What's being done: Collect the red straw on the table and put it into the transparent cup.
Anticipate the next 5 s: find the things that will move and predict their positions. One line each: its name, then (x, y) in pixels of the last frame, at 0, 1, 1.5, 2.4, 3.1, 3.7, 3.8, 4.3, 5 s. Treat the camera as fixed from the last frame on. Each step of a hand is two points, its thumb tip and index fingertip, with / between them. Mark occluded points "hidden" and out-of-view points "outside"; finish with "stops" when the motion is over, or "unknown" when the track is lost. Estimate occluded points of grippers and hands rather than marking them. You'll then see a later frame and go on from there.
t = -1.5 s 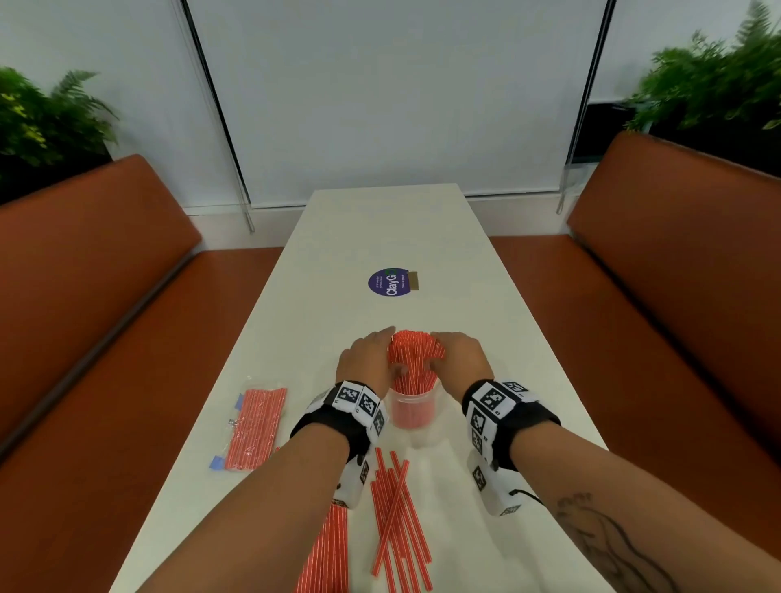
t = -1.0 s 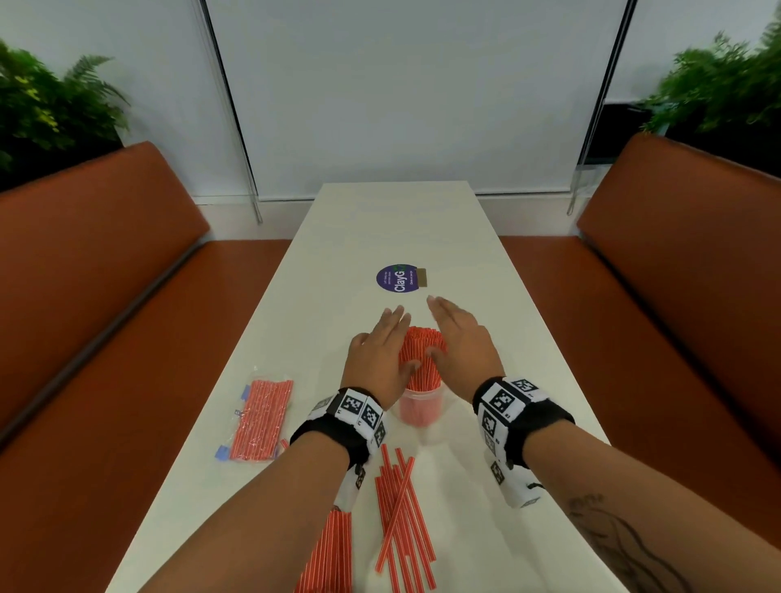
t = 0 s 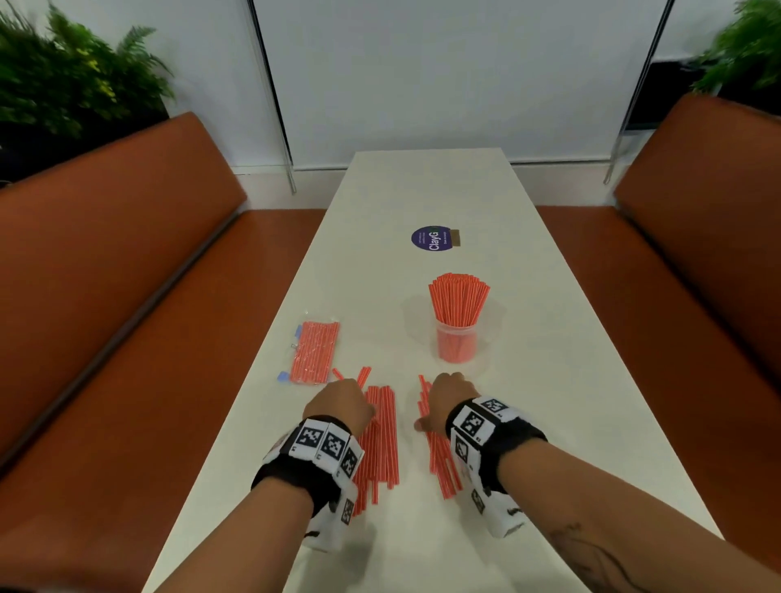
small bunch of red straws: (437, 443) (425, 419) (422, 419) (469, 349) (455, 390) (455, 373) (452, 368) (457, 305) hidden
left hand: (369, 405)/(358, 417) (351, 387)/(343, 372) (385, 386)/(380, 376) (447, 390)/(458, 398) (430, 286)/(445, 288) (450, 311)/(461, 304) (447, 306)/(451, 295) (462, 276)/(475, 261) (430, 283)/(428, 249)
right hand: (414, 425)/(443, 394) (448, 432)/(446, 438) (446, 441)/(442, 421) (464, 316)/(451, 330) (428, 357)/(438, 384) (436, 332)/(436, 356) (432, 335)/(429, 357) (452, 314)/(437, 327) (501, 279)/(502, 254)

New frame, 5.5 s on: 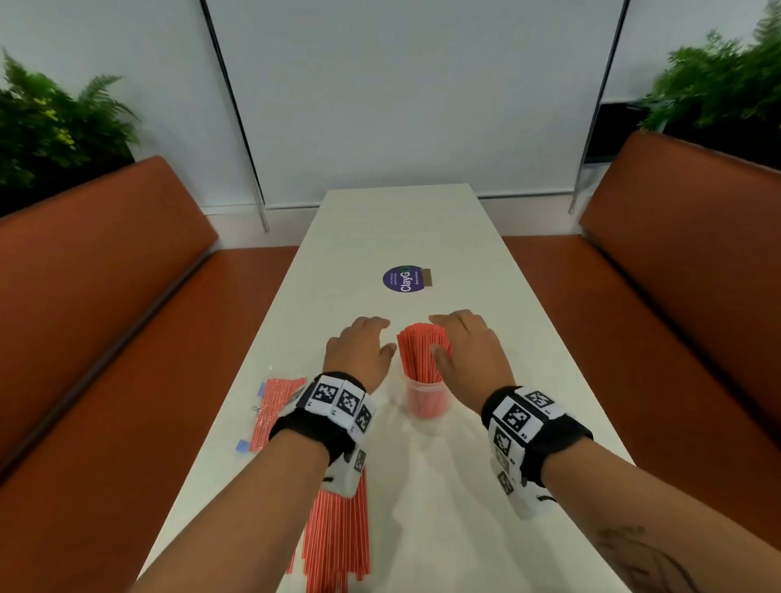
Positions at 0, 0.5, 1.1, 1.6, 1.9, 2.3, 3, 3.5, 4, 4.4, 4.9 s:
handful of red straws: hidden (354, 516) (360, 511) (369, 462) (405, 426) (442, 313) hidden hidden hidden hidden hidden
thin bunch of red straws: hidden (311, 506) (323, 490) (312, 462) (342, 423) (377, 392) (408, 378) (429, 395) (423, 370) (429, 313) hidden
bunch of red straws: (347, 528) (347, 528) (341, 532) (365, 538) stops
slim bunch of red straws: (321, 542) (321, 542) (328, 555) (333, 561) stops
left hand: (392, 340)/(386, 315) (312, 482)/(292, 492) (315, 502)/(310, 502) (313, 476)/(304, 469) (337, 438)/(339, 441) (372, 413)/(379, 412) (409, 382)/(419, 392) (446, 378)/(457, 393) (438, 367)/(448, 379) (437, 339)/(431, 335) (410, 347)/(403, 318)
right hand: (437, 341)/(432, 316) (359, 492)/(372, 501) (362, 492)/(372, 481) (370, 474)/(374, 466) (389, 434)/(388, 430) (436, 299)/(426, 301) (413, 316)/(430, 300) (434, 325)/(420, 334) (419, 354)/(423, 354) (424, 299)/(428, 298) (445, 333)/(442, 304)

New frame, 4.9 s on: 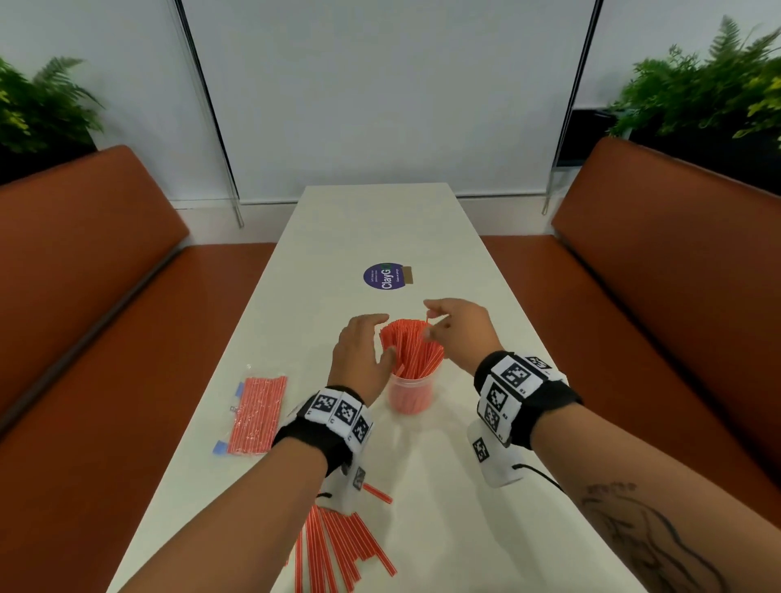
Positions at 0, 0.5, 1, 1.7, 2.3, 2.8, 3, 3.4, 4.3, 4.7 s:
bunch of red straws: (345, 538) (345, 538) (345, 538) (345, 538) (345, 538) (345, 538) (334, 529) (357, 523) (376, 480) (384, 462)
slim bunch of red straws: (315, 550) (315, 550) (315, 550) (315, 550) (315, 550) (315, 550) (303, 551) (299, 561) (319, 494) (294, 465)
left hand: (393, 343)/(387, 314) (412, 345)/(391, 308) (421, 350)/(373, 306) (405, 325)/(400, 322) (379, 328)/(377, 314) (318, 482)/(289, 484) (317, 511)/(291, 516) (329, 517)/(307, 527) (326, 502)/(315, 493) (313, 477)/(304, 477)
right hand: (428, 328)/(425, 300) (435, 327)/(439, 309) (411, 378)/(448, 313) (399, 349)/(413, 332) (417, 326)/(431, 292) (344, 497)/(365, 471) (329, 505)/(348, 468) (348, 513)/(365, 501) unknown

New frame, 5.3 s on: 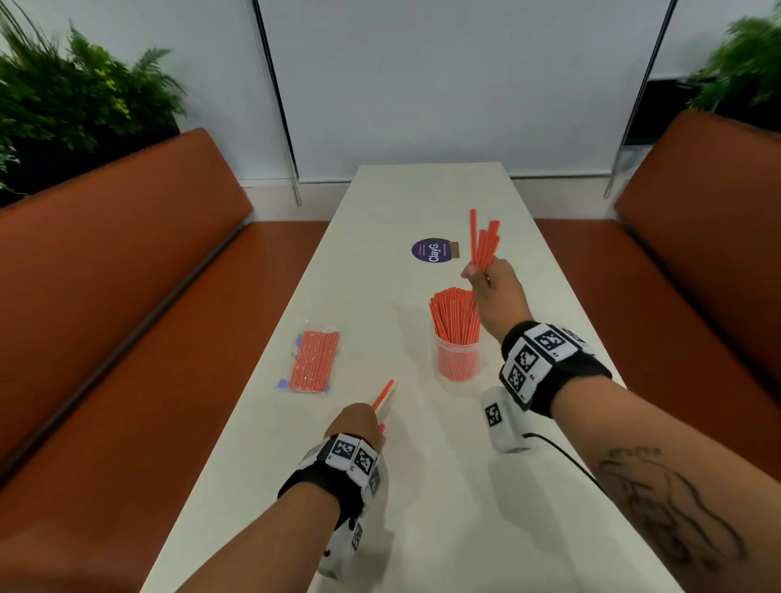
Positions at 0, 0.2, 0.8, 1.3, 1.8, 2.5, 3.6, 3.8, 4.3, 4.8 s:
bunch of red straws: (478, 269) (473, 308) hidden hidden hidden hidden hidden hidden hidden hidden
slim bunch of red straws: (376, 405) (378, 407) (413, 271) (482, 277) (466, 263) (429, 269) hidden hidden hidden hidden
left hand: (378, 425)/(360, 419) (378, 420)/(363, 417) (421, 273)/(432, 277) (482, 275)/(487, 282) (471, 264)/(483, 269) (435, 266)/(447, 273) (461, 305)/(412, 291) (453, 306)/(440, 284) (462, 304)/(436, 290) (450, 295)/(433, 277)
right hand: (468, 259)/(462, 274) (463, 300)/(470, 310) (493, 318)/(498, 287) (500, 326)/(504, 301) (485, 326)/(492, 306) (486, 334)/(490, 316) (468, 339)/(489, 288) (443, 329)/(475, 275) (439, 331)/(455, 300) (443, 306)/(452, 293)

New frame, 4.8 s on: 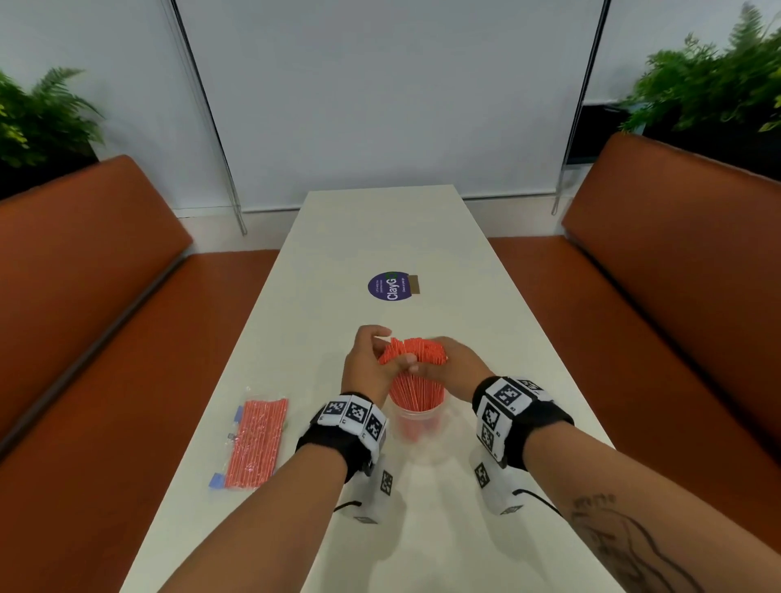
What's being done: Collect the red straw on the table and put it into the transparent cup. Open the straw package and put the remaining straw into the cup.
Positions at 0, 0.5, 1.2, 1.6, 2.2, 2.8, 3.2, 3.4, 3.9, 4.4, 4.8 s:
clear plastic straw package: (255, 443) (255, 443) (255, 443) (265, 446) (352, 462) (411, 472) (410, 473) (410, 475) (415, 487) (414, 516) (414, 516)
bundle of packaged red straws: (256, 444) (256, 444) (256, 444) (265, 447) (354, 458) (418, 462) (421, 453) (424, 451) (430, 454) (431, 353) (414, 381)
left hand: (412, 354)/(391, 333) (406, 354)/(397, 321) (234, 437)/(224, 438) (255, 462)/(248, 461) (329, 451)/(331, 444) (383, 468)/(397, 477) (402, 475)/(409, 452) (403, 464)/(407, 457) (422, 515)/(419, 491) (414, 503)/(397, 486) (352, 419)/(347, 396)
right hand: (405, 367)/(414, 347) (426, 365)/(433, 309) (275, 451)/(300, 415) (284, 446)/(287, 462) (369, 441)/(359, 441) (447, 469)/(437, 480) (432, 462)/(423, 456) (401, 492)/(399, 429) (413, 408)/(402, 424) (420, 317)/(410, 339) (387, 373)/(395, 368)

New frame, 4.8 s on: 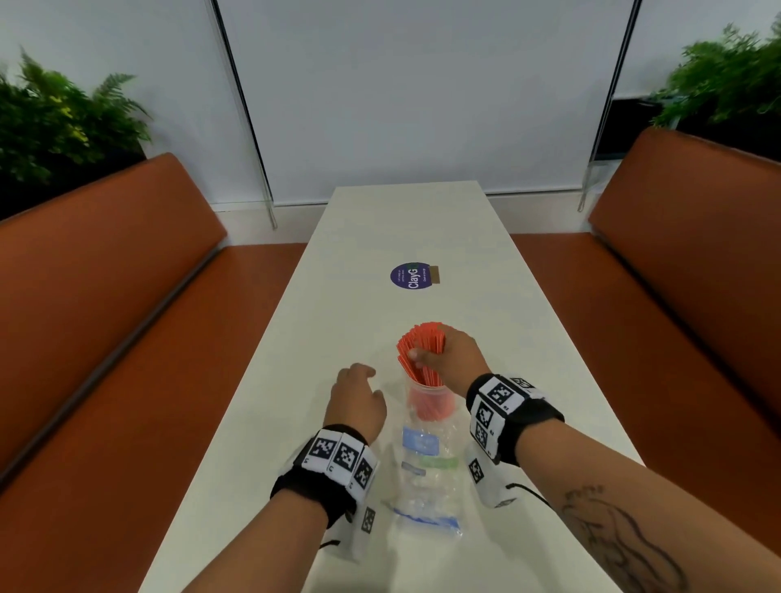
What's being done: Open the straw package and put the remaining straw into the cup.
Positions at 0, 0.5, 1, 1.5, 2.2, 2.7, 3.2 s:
clear plastic straw package: (428, 477) (428, 477) (428, 477) (428, 477) (430, 479) (323, 445) (273, 428)
left hand: (374, 389)/(370, 369) (433, 352)/(414, 307) (431, 341)/(418, 316) (432, 361)/(424, 321) (414, 478)/(404, 489) (302, 452)/(297, 422) (247, 439)/(258, 421)
right hand: (407, 348)/(414, 344) (439, 344)/(438, 307) (450, 343)/(458, 304) (436, 367)/(446, 319) (447, 478)/(469, 484) (361, 459)/(361, 438) (307, 424)/(306, 421)

